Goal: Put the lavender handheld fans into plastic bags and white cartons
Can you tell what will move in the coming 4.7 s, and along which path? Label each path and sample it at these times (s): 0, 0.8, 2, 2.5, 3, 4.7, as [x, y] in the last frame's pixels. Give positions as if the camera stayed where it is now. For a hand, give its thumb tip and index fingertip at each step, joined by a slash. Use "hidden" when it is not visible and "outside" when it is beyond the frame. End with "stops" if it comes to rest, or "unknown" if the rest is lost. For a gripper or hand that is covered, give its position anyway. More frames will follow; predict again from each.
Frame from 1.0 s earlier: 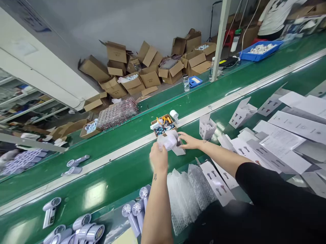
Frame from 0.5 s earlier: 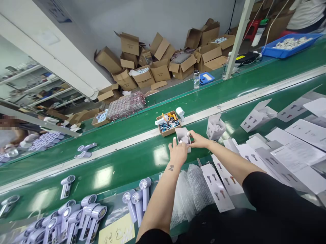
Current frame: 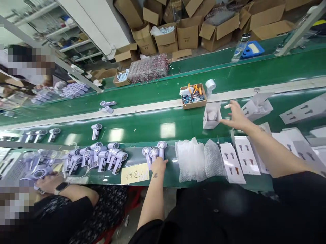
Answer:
lavender handheld fan: [162, 150] [265, 185] [233, 200] [233, 199] [230, 196] [204, 113]
clear bubble plastic bag: [214, 159] [215, 156] [218, 160] [216, 156] [218, 168] [197, 116]
left hand: [166, 158]/[162, 159] [214, 174]/[216, 174] [215, 170]/[216, 171] [213, 185]/[216, 185] [219, 183]/[222, 182] [197, 114]/[192, 114]

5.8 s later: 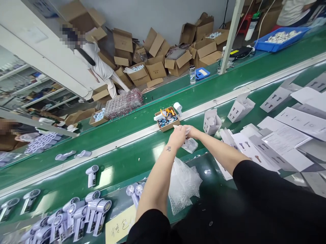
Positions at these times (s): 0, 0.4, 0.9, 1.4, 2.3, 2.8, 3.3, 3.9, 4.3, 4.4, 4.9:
lavender handheld fan: [187, 141] [188, 140] [188, 127] [177, 138] hidden hidden hidden hidden hidden hidden hidden
white carton: [190, 145] [189, 142] [190, 127] stops
clear bubble plastic bag: [181, 134] [180, 134] [178, 137] [144, 216] [129, 235] [174, 207] [194, 188] [206, 195] [205, 192] [204, 196] [207, 211]
lavender handheld fan: [140, 192] [140, 192] [140, 192] [140, 192] [161, 191] [201, 232] [227, 221] [226, 221] [222, 226] [222, 231] [221, 230]
left hand: [184, 135]/[184, 130] [176, 138]/[177, 140] [171, 138]/[170, 136] [129, 209]/[124, 201] [130, 236]/outside [183, 215]/[180, 219] [198, 200]/[193, 202] [208, 208]/[204, 203] [207, 192]/[204, 187] [207, 191]/[204, 190] [211, 213]/[209, 211]
right hand: [182, 134]/[182, 132] [183, 134]/[184, 135] [189, 121]/[191, 124] [174, 135]/[174, 134] [149, 197]/[155, 188] outside/[189, 216] [236, 243]/[220, 222] [236, 241]/[220, 213] [225, 243]/[217, 206] outside/[217, 205] [219, 239]/[219, 220]

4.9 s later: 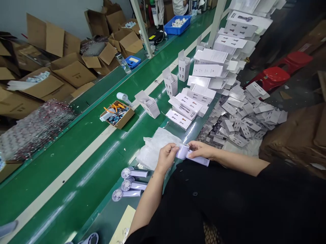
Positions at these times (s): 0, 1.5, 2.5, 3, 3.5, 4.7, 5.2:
clear bubble plastic bag: [176, 149] [186, 146] [152, 139] [148, 140] [161, 128] hidden hidden
lavender handheld fan: [191, 155] [192, 148] [152, 132] [150, 138] [163, 124] [140, 105] [139, 105]
white carton: [178, 119] [178, 119] [174, 122] [171, 125] [171, 125] [140, 106] [151, 92]
lavender handheld fan: [133, 174] [133, 174] [133, 174] [133, 174] [133, 174] [131, 174] [161, 129]
left hand: [178, 147]/[178, 149] [184, 146]/[183, 145] [143, 140]/[141, 142] [135, 144]/[135, 145] [159, 131]/[155, 130] [142, 169]/[142, 176] [162, 137]/[167, 142]
right hand: [188, 156]/[186, 149] [189, 144]/[192, 144] unknown

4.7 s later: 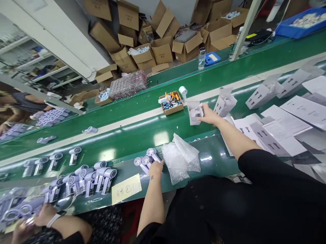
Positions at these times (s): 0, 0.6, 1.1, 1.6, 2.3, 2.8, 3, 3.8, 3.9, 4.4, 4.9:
white carton: [195, 113] [221, 110] stops
lavender handheld fan: [153, 155] [197, 142] [209, 168] [201, 177] [208, 173] [217, 163] [215, 161] [188, 146] [189, 151] [209, 151] [208, 150]
clear bubble plastic bag: [187, 152] [187, 152] [194, 153] [193, 155] [200, 165] [208, 161] [204, 160] [183, 142] [184, 145] [201, 146] [199, 148]
white carton: [229, 134] [229, 134] [229, 134] [229, 134] [229, 134] [229, 134] [237, 137] [204, 142] [212, 149] [207, 146] [206, 151]
left hand: [162, 159]/[159, 164] [195, 152]/[195, 158] [193, 154]/[195, 156] [191, 155]/[192, 157] [204, 160]/[203, 162] [205, 161]/[206, 156] [201, 155]/[201, 154] [175, 142]/[172, 142] [177, 144]/[174, 144] [198, 150]/[195, 145] [203, 150]/[199, 148]
right hand: [198, 121]/[199, 107] [195, 141]/[193, 143] [210, 166]/[205, 158] [201, 174]/[200, 168] [207, 165]/[208, 167] [218, 145]/[216, 145] [235, 127]/[242, 116] [204, 159]/[203, 149] [214, 162]/[209, 146] [208, 160]/[210, 148] [205, 163]/[205, 149]

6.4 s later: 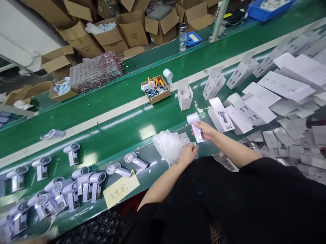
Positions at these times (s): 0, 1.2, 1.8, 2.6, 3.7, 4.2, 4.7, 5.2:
lavender handheld fan: [196, 127] [211, 146] [206, 152] [207, 152] [206, 138] [192, 128] [187, 131] [190, 135]
clear bubble plastic bag: [179, 148] [185, 143] [187, 137] [196, 134] [204, 137] [193, 125] [185, 130] [186, 136]
white carton: [222, 115] [222, 115] [222, 115] [222, 115] [222, 115] [222, 115] [213, 121] [218, 121]
left hand: [198, 148]/[194, 149] [193, 149]/[193, 150] [196, 138]/[195, 140] [196, 146]/[196, 146] [199, 140]/[195, 126] [197, 131]/[190, 122] [175, 125]/[172, 122] [180, 134]/[176, 134]
right hand: [192, 125]/[192, 124] [207, 144]/[208, 140] [203, 151]/[201, 146] [204, 147]/[208, 146] [217, 137]/[216, 137] [198, 114]/[198, 117] [207, 116]/[204, 100] [227, 130]/[225, 126]

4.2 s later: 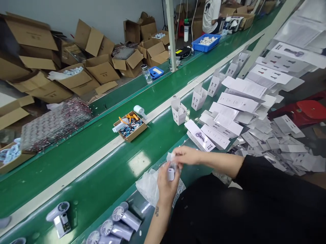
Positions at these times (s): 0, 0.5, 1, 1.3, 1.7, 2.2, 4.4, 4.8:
lavender handheld fan: [171, 169] [166, 175] [170, 183] [179, 192] [185, 198] [182, 189] [171, 118] [171, 118]
clear bubble plastic bag: [172, 165] [164, 176] [165, 186] [177, 188] [183, 196] [182, 189] hidden hidden
white carton: [200, 136] [192, 147] [194, 153] stops
lavender handheld fan: [126, 216] [126, 216] [126, 216] [126, 216] [126, 216] [126, 216] [124, 219] [128, 223]
left hand: [177, 171]/[168, 162] [151, 175]/[148, 169] [157, 188]/[154, 186] [174, 187]/[174, 189] [183, 191]/[177, 196] [186, 192]/[182, 181] [137, 219]/[136, 226] [137, 216]/[142, 223]
right hand: [173, 152]/[175, 153] [186, 144]/[178, 129] [204, 162]/[201, 158] [180, 206]/[184, 193] [183, 203]/[184, 190] [189, 192]/[187, 184] [179, 119]/[178, 110] [168, 187]/[170, 185]

